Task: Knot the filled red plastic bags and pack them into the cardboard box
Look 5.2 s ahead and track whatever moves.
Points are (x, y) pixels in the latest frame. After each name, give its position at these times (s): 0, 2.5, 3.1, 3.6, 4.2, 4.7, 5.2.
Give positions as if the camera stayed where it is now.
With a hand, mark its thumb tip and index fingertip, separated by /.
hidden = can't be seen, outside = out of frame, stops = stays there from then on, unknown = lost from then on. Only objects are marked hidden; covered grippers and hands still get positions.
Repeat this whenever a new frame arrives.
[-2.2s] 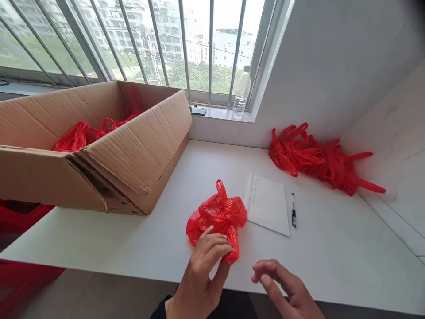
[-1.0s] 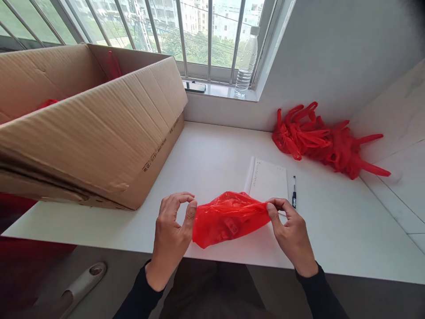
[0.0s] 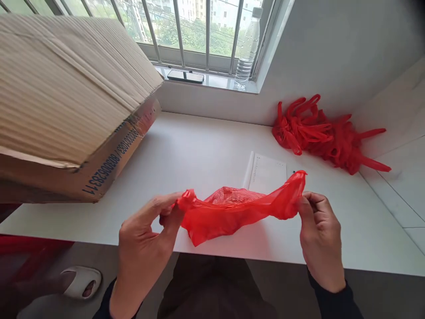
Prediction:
filled red plastic bag: (232, 213) (219, 218) (218, 222) (216, 221) (223, 221) (223, 214) (200, 192)
left hand: (187, 206)/(191, 200) (193, 220)/(205, 215) (194, 217)/(204, 213) (195, 219)/(207, 214) (198, 221)/(208, 217) (190, 229)/(161, 186) (221, 205)/(227, 194)
right hand: (299, 200)/(297, 201) (225, 201)/(229, 215) (224, 216)/(221, 221) (219, 222)/(209, 219) (240, 218)/(231, 223) (269, 207)/(264, 198) (291, 184)/(295, 183)

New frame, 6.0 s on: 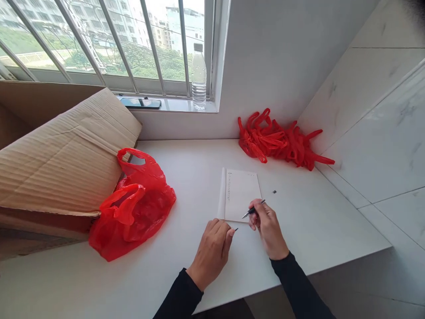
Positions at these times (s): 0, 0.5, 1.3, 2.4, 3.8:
black and clear pen: (254, 209) (257, 201) (252, 203) (252, 203) (261, 226)
left hand: (231, 230)/(229, 243) (237, 234)/(237, 239) (239, 234)/(238, 238) (239, 234)/(239, 238) (241, 239)/(244, 244)
right hand: (259, 200)/(251, 209) (242, 199)/(238, 198) (238, 204)/(236, 207) (238, 205)/(236, 207) (248, 220)/(231, 217)

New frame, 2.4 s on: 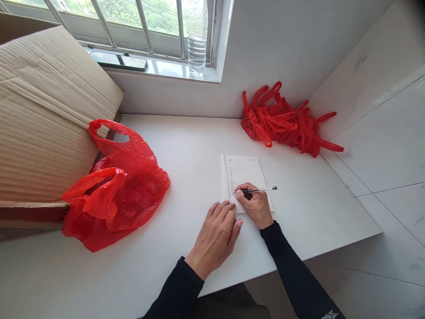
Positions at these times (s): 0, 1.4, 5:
black and clear pen: (255, 191) (265, 216) (241, 199)
left hand: (239, 223)/(239, 227) (241, 228)/(244, 233) (234, 214)/(236, 218)
right hand: (238, 192)/(236, 194) (251, 210)/(230, 205) unknown

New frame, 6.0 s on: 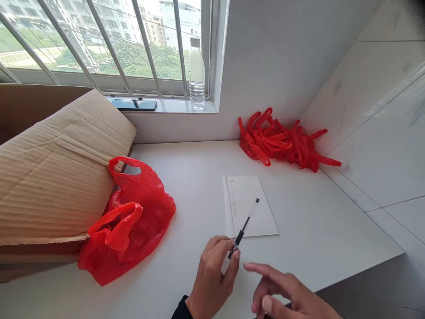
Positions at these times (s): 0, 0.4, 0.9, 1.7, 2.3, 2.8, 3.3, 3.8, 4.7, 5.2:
filled red plastic bag: (129, 222) (129, 222) (145, 237) (165, 240) (171, 243) (167, 253) (173, 249) (173, 249) (164, 255) (127, 289)
black and clear pen: (243, 229) (256, 208) (252, 205) stops
left hand: (236, 253)/(240, 256) (191, 250)/(194, 230) (195, 251)/(198, 230) (146, 257)/(139, 237) (146, 282)/(155, 275) (148, 262)/(146, 257) (151, 256)/(157, 252) (163, 297)/(179, 294) (123, 297)/(132, 266) outside/(87, 306)
right hand: (258, 279)/(245, 254) (250, 207)/(256, 218) (232, 214)/(226, 207) (205, 223)/(194, 204) (206, 230)/(203, 244) (196, 242)/(192, 253) (196, 238)/(196, 245) (195, 229)/(203, 235) (184, 239)/(185, 240) (151, 244)/(155, 245)

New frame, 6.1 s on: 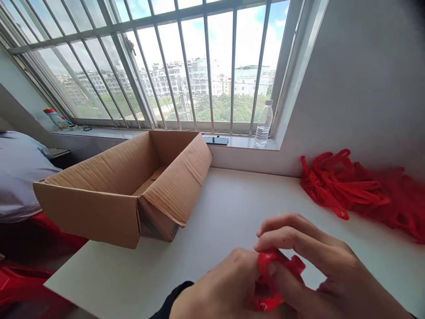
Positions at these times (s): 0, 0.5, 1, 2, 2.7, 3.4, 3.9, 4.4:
filled red plastic bag: (274, 279) (264, 281) (271, 283) (259, 273) (253, 271) (252, 272) (258, 276) (190, 192)
left hand: outside/(282, 316) (279, 255)/(277, 270) (252, 248)/(275, 243) (230, 249)/(239, 231) (245, 275)/(254, 250) (248, 281)/(255, 252) (239, 271)/(252, 252) (161, 171)/(166, 173)
right hand: (275, 257)/(261, 251) (283, 262)/(282, 265) (266, 241)/(255, 247) (285, 229)/(287, 247) (257, 271)/(250, 255) (254, 274)/(249, 266) (297, 253)/(290, 255) (234, 214)/(240, 204)

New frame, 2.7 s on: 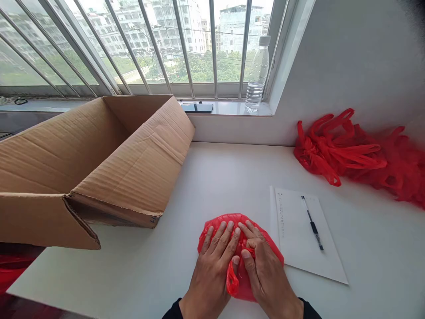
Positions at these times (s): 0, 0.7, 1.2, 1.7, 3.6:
filled red plastic bag: (240, 253) (239, 253) (245, 261) hidden (147, 167)
left hand: (232, 256)/(241, 232) (235, 260)/(242, 233) (225, 257)/(239, 236) (19, 159)/(54, 162) (159, 173)/(157, 166)
right hand: (244, 252)/(237, 237) (241, 255)/(236, 247) (287, 232)/(278, 233) (218, 197)/(225, 185) unknown

